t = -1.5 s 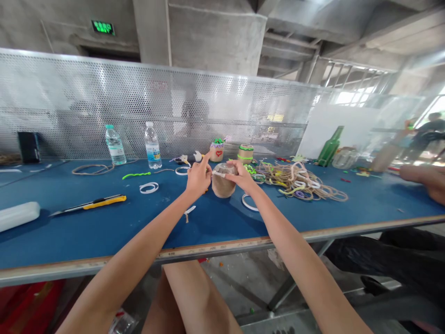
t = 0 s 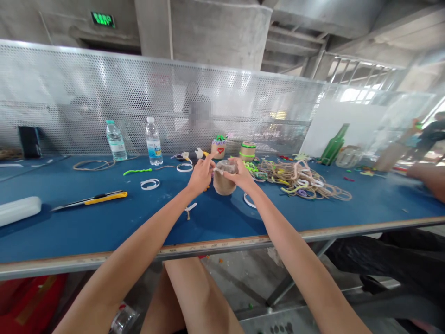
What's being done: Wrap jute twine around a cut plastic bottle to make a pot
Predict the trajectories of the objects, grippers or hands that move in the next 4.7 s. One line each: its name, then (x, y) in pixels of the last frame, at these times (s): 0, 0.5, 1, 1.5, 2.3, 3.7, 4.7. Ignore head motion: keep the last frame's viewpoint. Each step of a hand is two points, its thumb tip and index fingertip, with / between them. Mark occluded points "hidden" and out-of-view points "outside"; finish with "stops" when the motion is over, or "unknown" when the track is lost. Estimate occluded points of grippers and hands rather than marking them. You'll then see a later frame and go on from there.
left hand: (210, 168)/(219, 153) (213, 170)/(217, 153) (215, 173)/(211, 153) (217, 169)/(214, 160) (209, 165)/(207, 164) (212, 168)/(212, 167) (213, 167)/(213, 166)

